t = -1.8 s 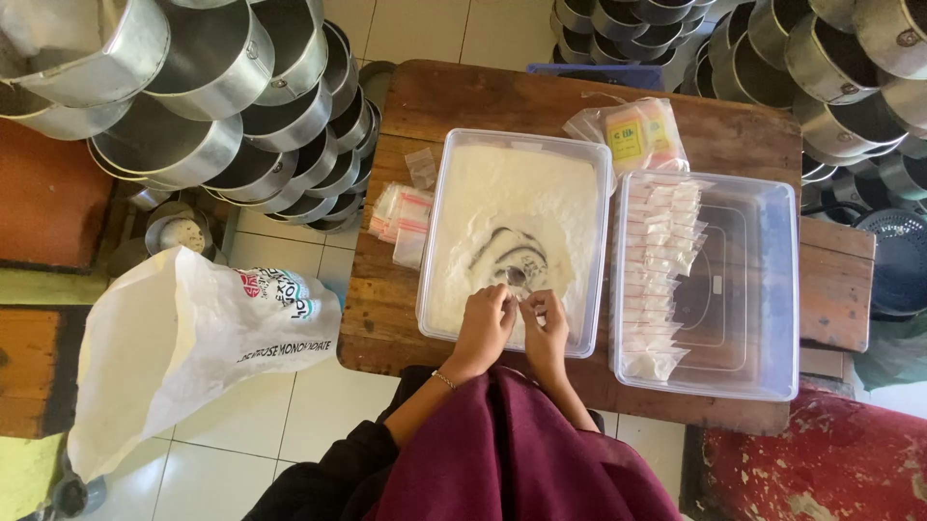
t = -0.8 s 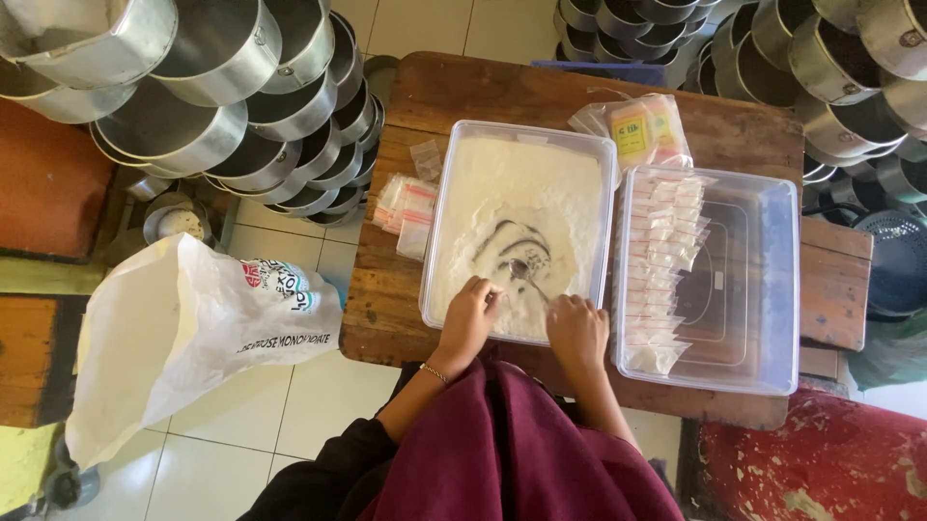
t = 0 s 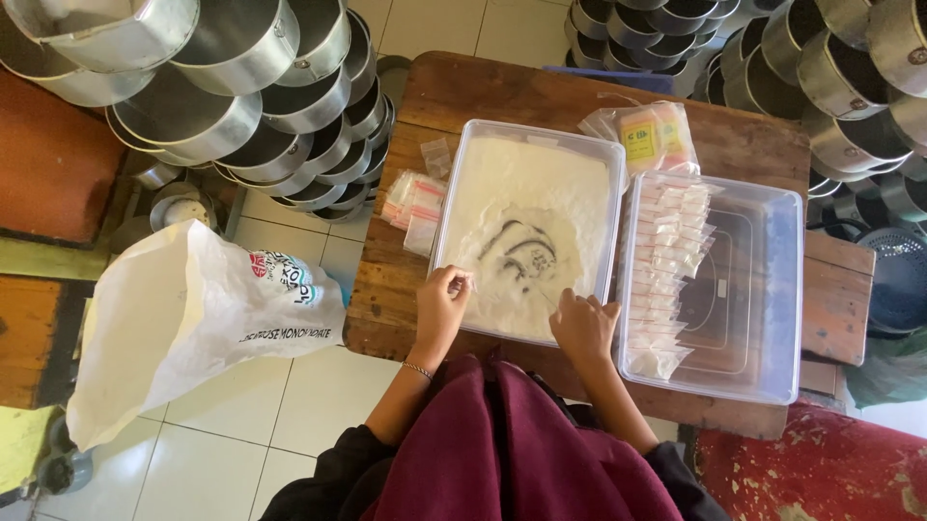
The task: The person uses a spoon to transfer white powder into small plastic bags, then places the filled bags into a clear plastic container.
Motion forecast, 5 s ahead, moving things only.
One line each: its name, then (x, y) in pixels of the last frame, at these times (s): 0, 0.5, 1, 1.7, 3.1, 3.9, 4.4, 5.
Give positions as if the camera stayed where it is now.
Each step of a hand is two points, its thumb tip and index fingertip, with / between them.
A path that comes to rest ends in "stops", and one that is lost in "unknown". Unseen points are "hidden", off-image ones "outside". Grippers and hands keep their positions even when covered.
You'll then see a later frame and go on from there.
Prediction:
metal spoon: (545, 297) (555, 282) (567, 287) (546, 301) (559, 319) (541, 306) (532, 301) (577, 317)
small clear zip bag: (461, 284) (453, 277) (450, 276) (453, 278) (471, 292) (489, 287) (501, 281) (474, 272)
left hand: (469, 283)/(469, 279) (458, 280)/(460, 272) (455, 277)/(455, 277) (460, 278)/(456, 277) (481, 295)/(475, 295) (494, 289)/(491, 291) (506, 282)/(501, 280) (479, 271)/(474, 271)
right hand: (562, 313)/(567, 309) (582, 281)/(577, 277) (608, 287)/(593, 283) (592, 302)/(579, 300) (621, 311)/(606, 306) (562, 268)/(556, 266) (530, 285)/(529, 276) (601, 294)/(594, 296)

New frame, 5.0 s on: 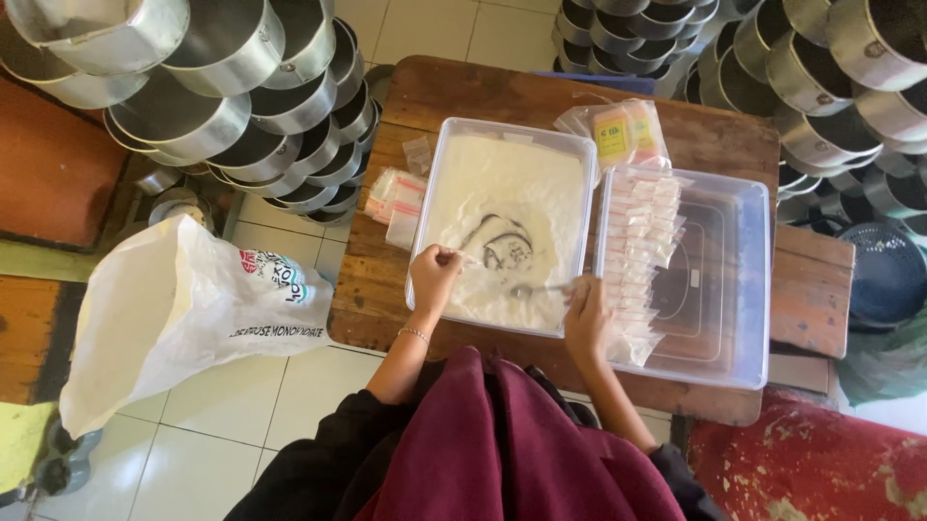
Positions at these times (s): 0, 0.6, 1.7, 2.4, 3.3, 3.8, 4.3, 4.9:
metal spoon: (546, 289) (540, 302) (546, 309) (531, 263) (516, 261) (495, 260) (513, 255) (515, 288)
small clear zip bag: (459, 260) (448, 269) (461, 272) (480, 275) (487, 274) (489, 270) (476, 266) (483, 262)
left hand: (464, 260)/(460, 260) (456, 269)/(453, 268) (468, 274)/(464, 274) (485, 277)/(481, 278) (487, 277)/(485, 275) (487, 271)/(486, 265) (479, 260)/(476, 266) (486, 263)/(484, 258)
right hand: (582, 279)/(575, 282) (584, 296)/(572, 295) (601, 300)/(588, 298) (584, 245)/(570, 245) (539, 247)/(534, 243) (509, 260)/(506, 248) (530, 257)/(528, 249) (530, 310)/(533, 315)

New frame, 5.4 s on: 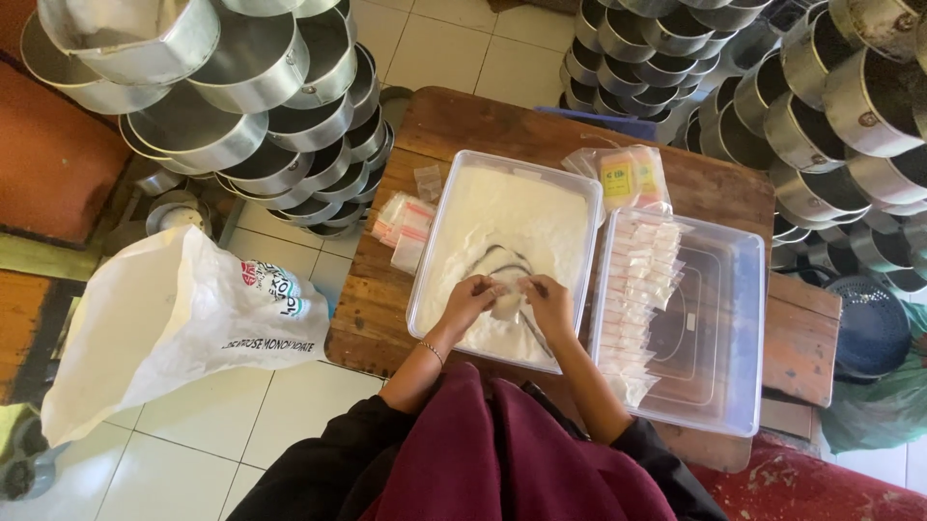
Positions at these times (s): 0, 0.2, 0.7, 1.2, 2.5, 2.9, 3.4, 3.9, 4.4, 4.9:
small clear zip bag: (507, 297) (506, 296) (511, 294) (512, 293) (655, 300) (661, 295) stops
left hand: (503, 289)/(499, 286) (501, 288)/(499, 286) (508, 293)/(508, 287) (508, 290)/(509, 288) (656, 312)/(641, 290) (670, 325)/(668, 295) (653, 308)/(659, 288) (499, 242)/(502, 240) (386, 259)/(386, 264) (384, 266)/(379, 251)
right hand: (526, 288)/(524, 282) (520, 290)/(521, 284) (519, 287)/(520, 286) (517, 288)/(519, 287) (658, 302)/(670, 296) (654, 300)/(664, 300) (680, 294)/(697, 281) (544, 244)/(543, 231) (414, 251)/(419, 243) (406, 247)/(408, 224)

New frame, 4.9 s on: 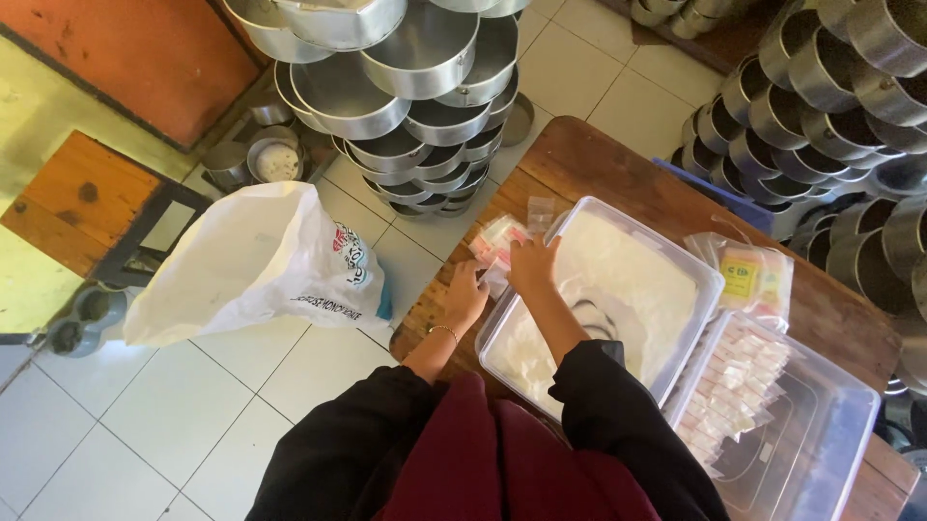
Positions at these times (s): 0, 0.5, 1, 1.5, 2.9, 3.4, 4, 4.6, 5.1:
small clear zip bag: hidden hidden (503, 264) (510, 269) (618, 381) (614, 377) (621, 381) stops
left hand: (486, 288)/(485, 270) (489, 285)/(487, 271) (489, 279)/(485, 276) (490, 270)/(485, 272) (620, 375)/(611, 376) (615, 371)/(608, 367) (616, 376)/(617, 368) (631, 379)/(625, 372) (624, 378)/(620, 370)
right hand: (510, 273)/(519, 250) (517, 265)/(518, 260) (512, 261)/(515, 257) (521, 269)/(525, 268) (620, 380)/(623, 379) (622, 381)/(626, 382) (629, 386)/(646, 386) (631, 388)/(629, 381) (624, 388)/(632, 381)

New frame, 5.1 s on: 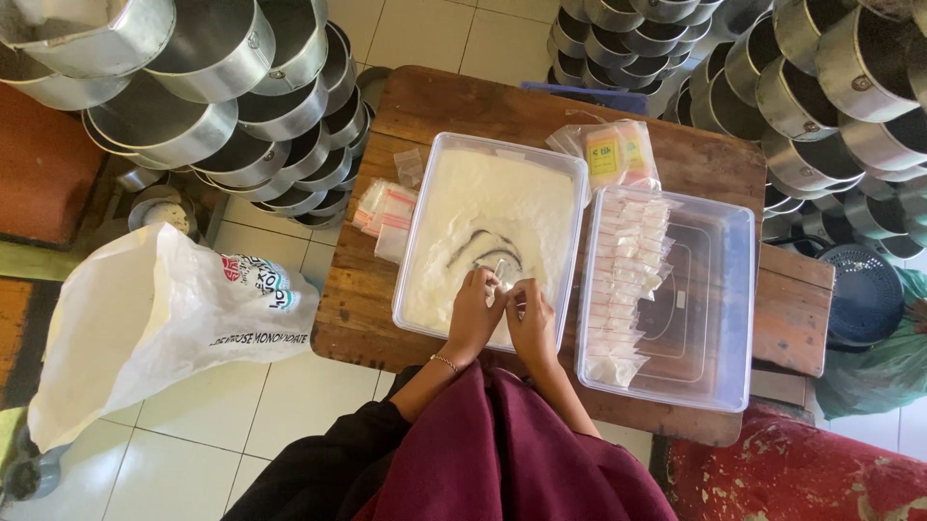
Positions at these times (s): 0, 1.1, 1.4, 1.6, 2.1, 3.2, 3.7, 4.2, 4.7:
metal spoon: (493, 281) (493, 281) (493, 281) (493, 281) (493, 281) (493, 281) (493, 281) (493, 281) (509, 295)
small clear zip bag: (504, 289) (495, 290) (498, 292) (499, 292) (493, 296) (493, 296) (493, 297) (476, 291) (450, 280)
left hand: (501, 290)/(495, 285) (497, 292)/(490, 286) (494, 297)/(496, 286) (500, 296)/(498, 289) (490, 293)/(488, 291) (488, 298)/(486, 298) (487, 297)/(486, 296) (482, 287)/(480, 284) (460, 274)/(459, 271)
right hand: (512, 301)/(515, 292) (507, 300)/(505, 295) (511, 298)/(509, 292) (509, 295)/(512, 291) (500, 301)/(502, 298) (504, 303)/(504, 299) (501, 303)/(502, 298) (528, 320)/(539, 317) (531, 318)/(537, 314)

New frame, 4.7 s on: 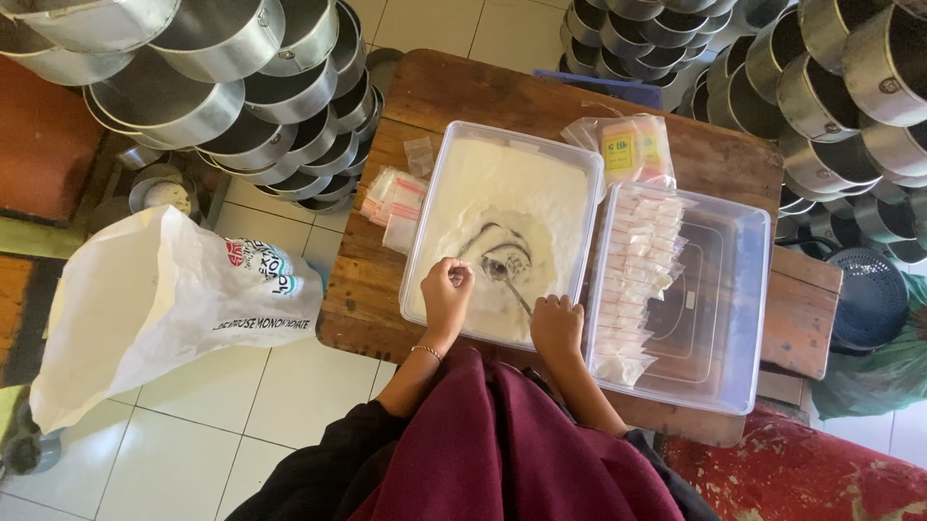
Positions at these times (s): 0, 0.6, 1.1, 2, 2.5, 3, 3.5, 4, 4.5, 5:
metal spoon: (516, 291) (515, 299) (537, 283) (528, 308) (537, 326) (535, 341) (524, 331) (501, 334) (455, 338) (429, 337)
small clear zip bag: (459, 275) (451, 273) (449, 271) (453, 276) (458, 283) (461, 288) (473, 281) (477, 283) (486, 277) (487, 276)
left hand: (469, 270)/(468, 266) (462, 268)/(461, 263) (457, 268)/(458, 264) (462, 273)/(461, 268) (467, 280)/(466, 277) (472, 291)/(470, 289) (477, 286)/(477, 286) (477, 291)/(479, 286) (482, 282)/(480, 277) (486, 276)/(482, 273)
right hand: (538, 315)/(543, 311) (538, 322)/(545, 315) (554, 297)/(555, 293) (564, 299)/(549, 298) (584, 313)/(568, 312) (593, 312)/(577, 310) (590, 276)/(571, 275) (562, 262)/(549, 264) (508, 267)/(512, 260) (500, 267)/(502, 257)

